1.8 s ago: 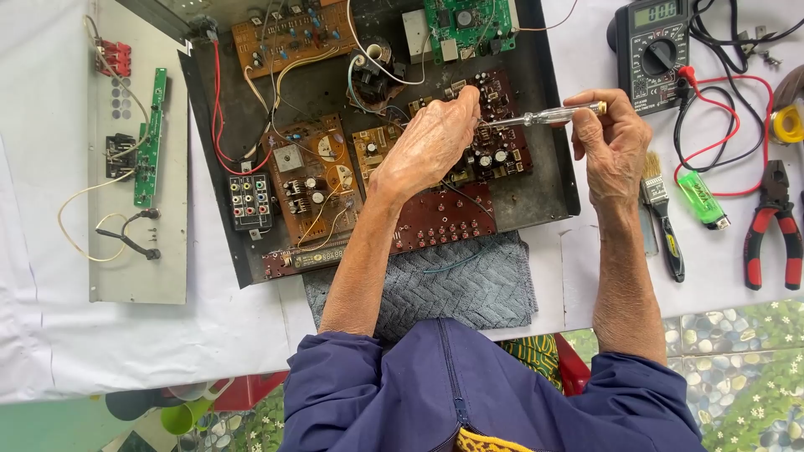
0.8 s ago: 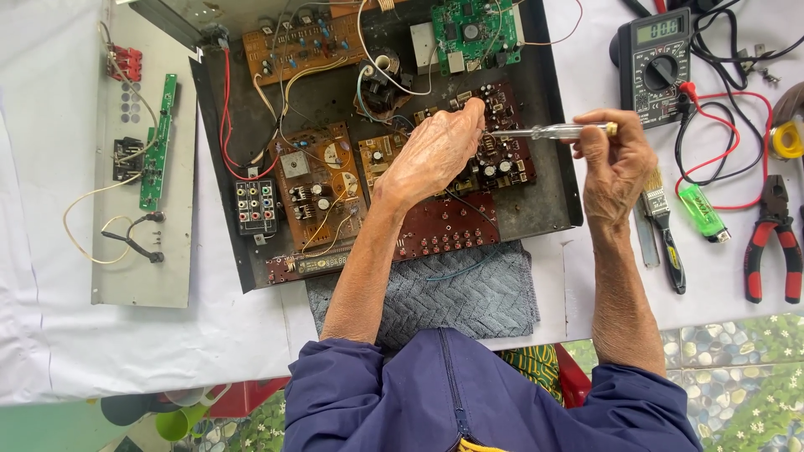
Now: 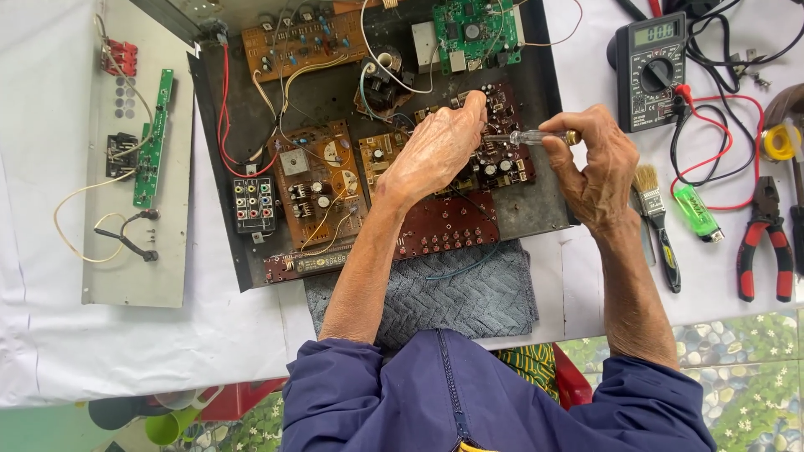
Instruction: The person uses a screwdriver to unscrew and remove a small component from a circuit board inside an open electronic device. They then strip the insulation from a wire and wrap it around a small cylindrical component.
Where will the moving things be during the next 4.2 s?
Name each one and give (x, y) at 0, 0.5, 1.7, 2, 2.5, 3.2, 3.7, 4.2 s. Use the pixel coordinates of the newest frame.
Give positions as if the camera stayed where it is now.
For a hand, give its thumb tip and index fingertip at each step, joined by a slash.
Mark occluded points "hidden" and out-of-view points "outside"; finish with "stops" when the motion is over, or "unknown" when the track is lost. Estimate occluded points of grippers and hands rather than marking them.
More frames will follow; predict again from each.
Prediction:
clear-handled tester screwdriver: (534, 137) (515, 120) (506, 174) (514, 154) (508, 168) (519, 166) (541, 142) (532, 134)
left hand: (478, 135)/(474, 132) (480, 136)/(478, 134) (483, 136)/(478, 133) (479, 135)/(475, 132) (482, 112)/(464, 121) (479, 129)/(469, 130) stops
right hand: (543, 136)/(542, 127) (514, 119)/(514, 106) (508, 203)/(508, 187) (528, 167)/(528, 155) (513, 198)/(515, 177) (530, 177)/(533, 168) (552, 145)/(549, 135) (546, 137)/(541, 127)

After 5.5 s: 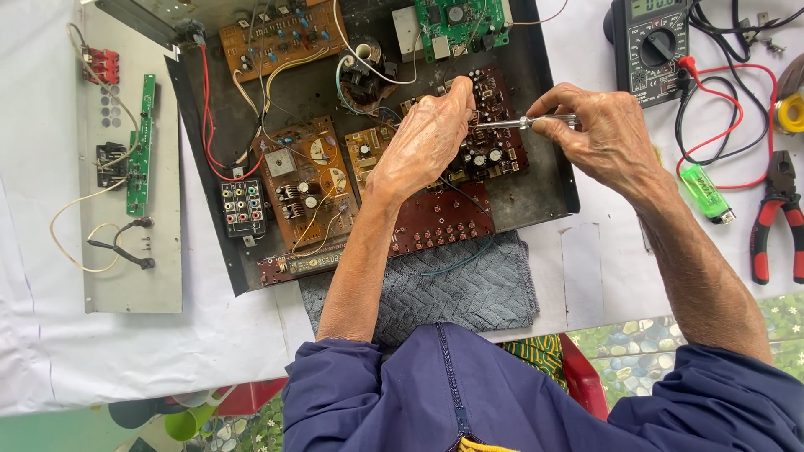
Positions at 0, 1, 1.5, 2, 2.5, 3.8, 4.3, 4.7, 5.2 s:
right hand: (535, 123)/(531, 119) (532, 127)/(534, 118) (529, 120)/(534, 112) (529, 133)/(529, 129) (528, 122)/(534, 117) (528, 121)/(527, 110) (514, 129)/(527, 123) (516, 125)/(532, 124) (519, 129)/(527, 135)

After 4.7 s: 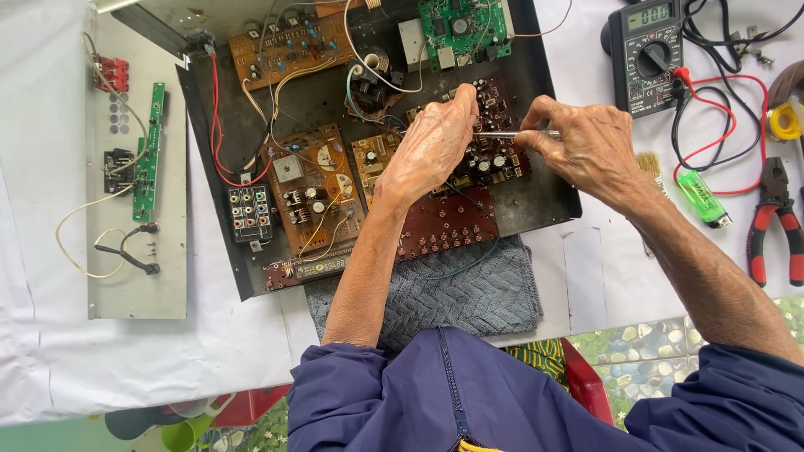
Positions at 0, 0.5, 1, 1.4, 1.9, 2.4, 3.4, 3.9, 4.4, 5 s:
right hand: (517, 132)/(533, 131) (520, 136)/(528, 142) (518, 136)/(531, 133) (521, 129)/(532, 132) (521, 138)/(529, 126) (529, 125)/(538, 114) (516, 131)/(521, 125) (511, 135)/(524, 132) (521, 135)/(526, 133) (519, 134)/(517, 131)

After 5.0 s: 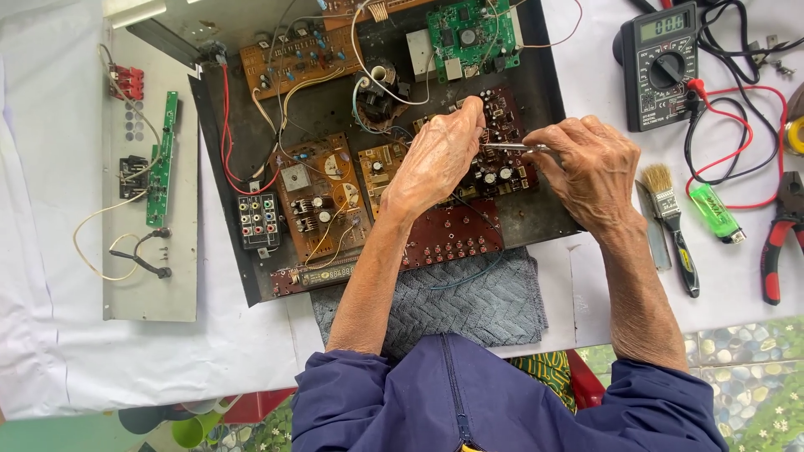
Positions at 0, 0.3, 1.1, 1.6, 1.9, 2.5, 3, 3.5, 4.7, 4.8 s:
clear-handled tester screwdriver: (528, 148) (529, 148) (531, 149) (531, 149) (530, 149) (531, 149) (527, 150) (528, 148) (597, 98) (579, 109)
left hand: (478, 138)/(480, 131) (476, 141)/(478, 131) (478, 140)/(480, 132) (479, 138)/(478, 132) (478, 136)/(478, 133) (481, 138)/(476, 130) (478, 136)/(476, 130) (479, 137)/(477, 132) (486, 115)/(491, 122) (497, 121)/(498, 121)
right hand: (528, 144)/(526, 141) (521, 145)/(529, 140) (527, 146)/(533, 145) (527, 146)/(530, 143) (526, 146)/(531, 144) (526, 146)/(531, 143) (522, 147)/(524, 143) (523, 148)/(529, 141) (598, 119)/(602, 90) (573, 127)/(582, 99)

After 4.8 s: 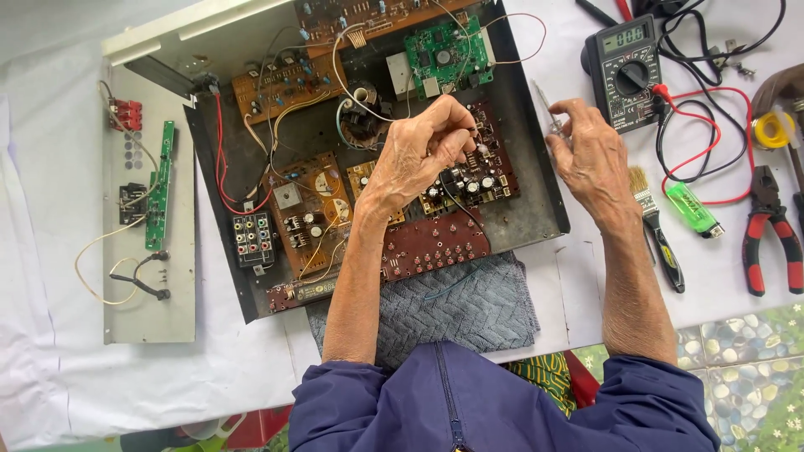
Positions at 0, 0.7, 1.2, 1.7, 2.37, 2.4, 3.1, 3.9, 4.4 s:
short thin wire: (475, 138) (490, 161) (504, 133) (496, 148) (493, 175) (494, 177) (469, 178) (386, 200) (331, 157)
blue and black wire: (487, 251) (487, 251) (487, 251) (487, 251) (487, 251) (487, 251) (488, 257) (392, 280) (358, 255)
left hand: (470, 133)/(471, 133) (482, 144)/(486, 144) (475, 139)/(479, 138) (480, 150)/(485, 150) (489, 174)/(487, 179) (490, 174)/(488, 178) (464, 182)/(455, 187) (380, 198)/(379, 208) (332, 162)/(333, 166)
right hand: (549, 136)/(554, 109) (493, 163)/(498, 158) (528, 130)/(532, 126) (525, 125)/(543, 97) (533, 132)/(533, 105) (534, 132)/(534, 105) (530, 129)/(535, 102) (478, 140)/(478, 114) (323, 158)/(306, 125)

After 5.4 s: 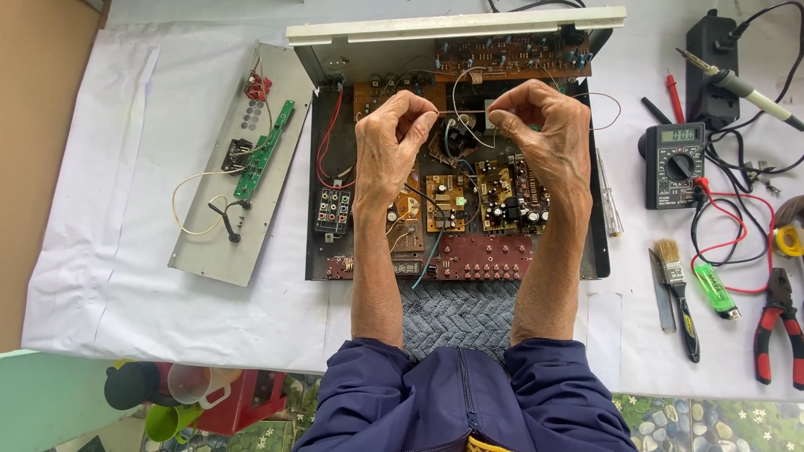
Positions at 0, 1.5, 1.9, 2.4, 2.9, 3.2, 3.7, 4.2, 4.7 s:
short thin wire: (462, 112) (477, 118) (477, 122) (478, 123) (478, 116) (480, 114) (478, 115) (492, 110) (494, 116)
left hand: (431, 113)/(433, 124) (471, 128)/(470, 126) (476, 123)/(477, 123) (477, 122)/(476, 126) (475, 120)/(475, 126) (476, 119)/(477, 124) (475, 117)/(479, 121) (472, 126)/(474, 123) (475, 126)/(474, 132)
right hand: (490, 115)/(493, 118) (478, 114)/(491, 108) (467, 125)/(479, 115) (467, 131)/(472, 119) (472, 121)/(477, 110) (473, 119)/(479, 106) (471, 120)/(479, 110) (521, 81)/(527, 76) (556, 77)/(554, 74)

